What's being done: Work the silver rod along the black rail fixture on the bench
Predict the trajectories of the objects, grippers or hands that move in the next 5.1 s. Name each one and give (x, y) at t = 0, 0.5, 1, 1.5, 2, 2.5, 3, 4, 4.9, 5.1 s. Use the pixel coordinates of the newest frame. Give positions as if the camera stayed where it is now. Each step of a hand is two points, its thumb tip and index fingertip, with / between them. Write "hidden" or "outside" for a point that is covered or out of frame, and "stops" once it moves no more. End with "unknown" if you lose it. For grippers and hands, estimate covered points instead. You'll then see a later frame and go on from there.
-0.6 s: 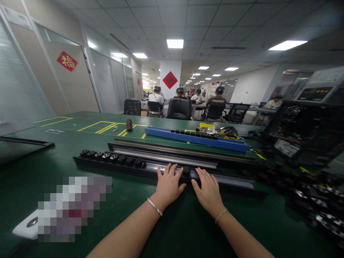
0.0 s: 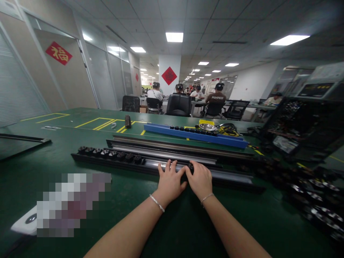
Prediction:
small black socket module: (191, 168) (194, 168) (195, 166) (194, 163) (195, 164) (197, 164) (201, 165) (208, 167) (213, 168) (214, 169)
left hand: (187, 182)/(186, 167) (182, 180)/(184, 165) (181, 177)/(182, 164) (180, 177)/(182, 166) (179, 177)/(181, 172) (180, 177)/(180, 174) (180, 176)/(180, 173) (182, 177)/(180, 162) stops
right hand: (189, 167)/(191, 162) (193, 168)/(195, 163) (194, 169)/(196, 164) (194, 170)/(196, 165) (195, 170)/(198, 165) (199, 170)/(201, 166) (203, 171)/(205, 167) (207, 169)/(212, 165) (213, 170)/(218, 163) (214, 170)/(218, 164)

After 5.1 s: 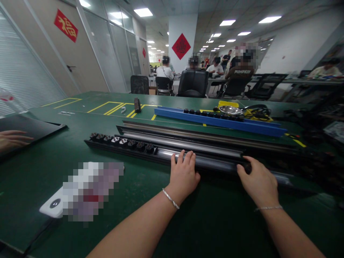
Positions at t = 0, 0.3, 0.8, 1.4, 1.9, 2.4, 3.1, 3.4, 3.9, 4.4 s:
small black socket module: (247, 167) (249, 167) (254, 167) (258, 168) (264, 168) (270, 170) (278, 171) (284, 173) (289, 174) (297, 175)
right hand: (240, 164)/(244, 157) (241, 165)/(246, 157) (247, 165)/(251, 159) (250, 165)/(251, 166) (256, 166)/(262, 162) (262, 167)/(268, 163) (271, 168)/(275, 166) (275, 169)/(282, 167) (279, 169)/(287, 169) (289, 170)/(291, 170)

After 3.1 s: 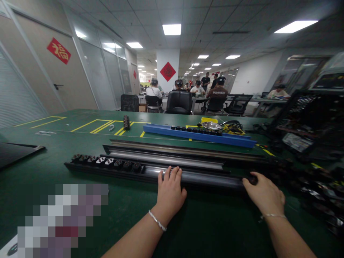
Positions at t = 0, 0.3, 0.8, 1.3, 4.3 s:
small black socket module: (253, 180) (258, 181) (262, 181) (268, 182) hidden
left hand: (184, 186)/(182, 170) (183, 186)/(182, 170) (183, 187)/(182, 170) (183, 186)/(182, 170) (152, 172)/(148, 163)
right hand: (247, 177)/(250, 175) (250, 178)/(256, 176) (253, 177)/(260, 177) (261, 177)/(263, 178) (287, 182)/(281, 182)

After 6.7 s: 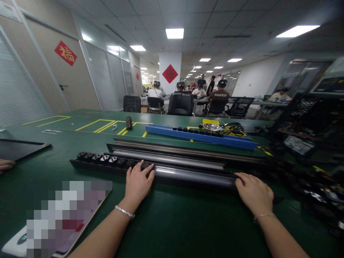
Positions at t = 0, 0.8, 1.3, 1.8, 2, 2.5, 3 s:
black socket module with shiny face: (146, 166) (151, 166) (153, 166) (155, 167) (156, 167) stops
left hand: (152, 172)/(152, 165) (156, 173)/(159, 167) (158, 174)/(160, 167) (160, 175)/(162, 168) (161, 176)/(163, 168) (162, 177)/(164, 168) (165, 179)/(166, 167)

